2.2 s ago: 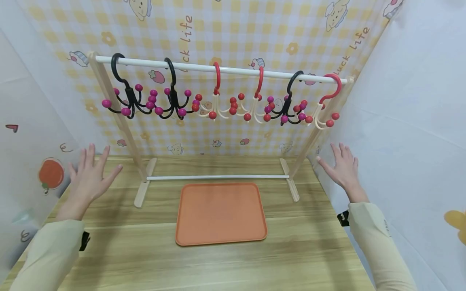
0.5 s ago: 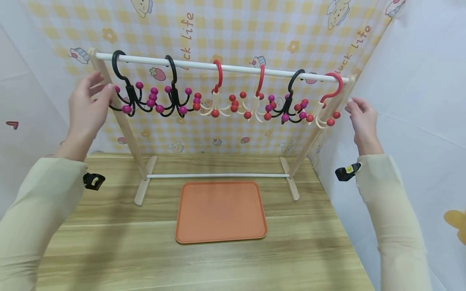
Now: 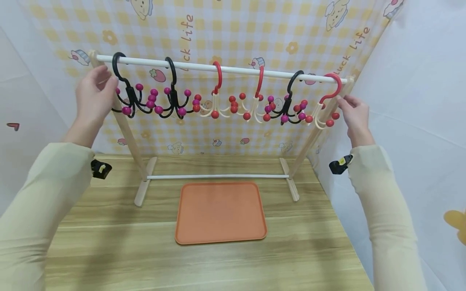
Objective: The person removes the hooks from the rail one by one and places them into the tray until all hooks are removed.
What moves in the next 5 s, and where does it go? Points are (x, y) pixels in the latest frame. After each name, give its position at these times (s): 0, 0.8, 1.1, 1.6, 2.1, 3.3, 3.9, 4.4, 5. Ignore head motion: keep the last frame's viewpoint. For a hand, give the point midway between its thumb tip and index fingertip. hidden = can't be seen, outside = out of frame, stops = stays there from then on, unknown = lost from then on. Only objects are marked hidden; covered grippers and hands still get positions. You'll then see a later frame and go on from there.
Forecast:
black hook with magenta beads: (130, 94) (132, 93) (130, 92) (126, 86) (120, 91) (154, 140) (173, 158) (186, 174) (197, 186)
left hand: (105, 68) (117, 65) (119, 63) (113, 54) (106, 59) (145, 122) (167, 144) (183, 163) (194, 178)

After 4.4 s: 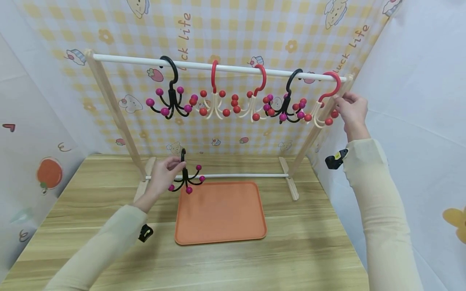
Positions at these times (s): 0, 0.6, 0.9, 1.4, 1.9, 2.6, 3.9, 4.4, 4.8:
black hook with magenta beads: (185, 174) (195, 186) (196, 189) stops
left hand: (181, 163) (193, 178) (194, 181) (195, 186) (195, 189) (177, 161) (168, 86) (167, 75) (172, 72)

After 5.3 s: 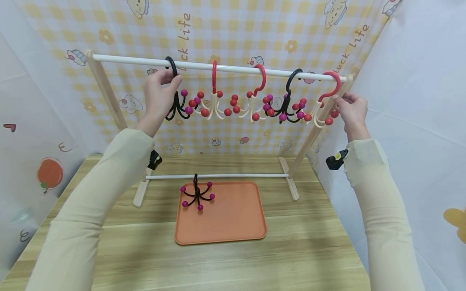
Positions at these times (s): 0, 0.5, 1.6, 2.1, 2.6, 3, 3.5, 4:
black hook with magenta beads: (175, 96) (176, 96) (161, 89) (163, 113) (179, 134) (196, 149) (214, 167) (223, 180)
left hand: (176, 73) (172, 70) (157, 62) (159, 89) (179, 114) (195, 132) (213, 150) (223, 169)

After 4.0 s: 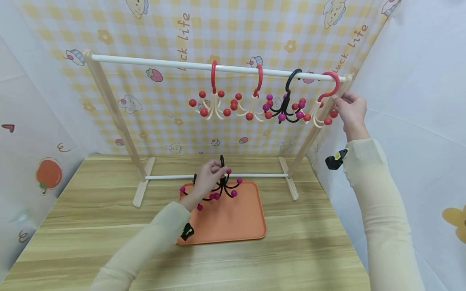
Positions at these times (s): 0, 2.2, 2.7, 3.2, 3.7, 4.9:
black hook with magenta beads: (223, 180) (224, 193) stops
left hand: (223, 169) (226, 187) (209, 167) (183, 126) (147, 91) (95, 80)

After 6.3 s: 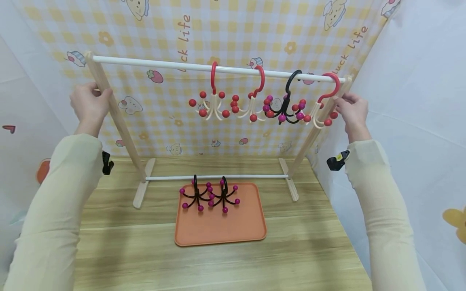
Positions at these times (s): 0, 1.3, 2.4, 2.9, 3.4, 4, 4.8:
right hand: (337, 91) (276, 91) (223, 89) (212, 83) (206, 80) (212, 78) (206, 81)

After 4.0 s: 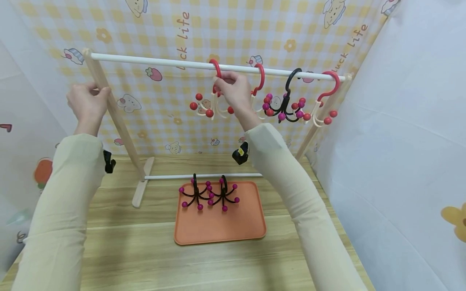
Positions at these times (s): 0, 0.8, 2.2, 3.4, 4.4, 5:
red and cream hook with red beads: (214, 99) (208, 102) (216, 151) (244, 166) (249, 186) (246, 190)
right hand: (212, 76) (206, 79) (215, 132) (244, 151) (250, 176) (248, 180)

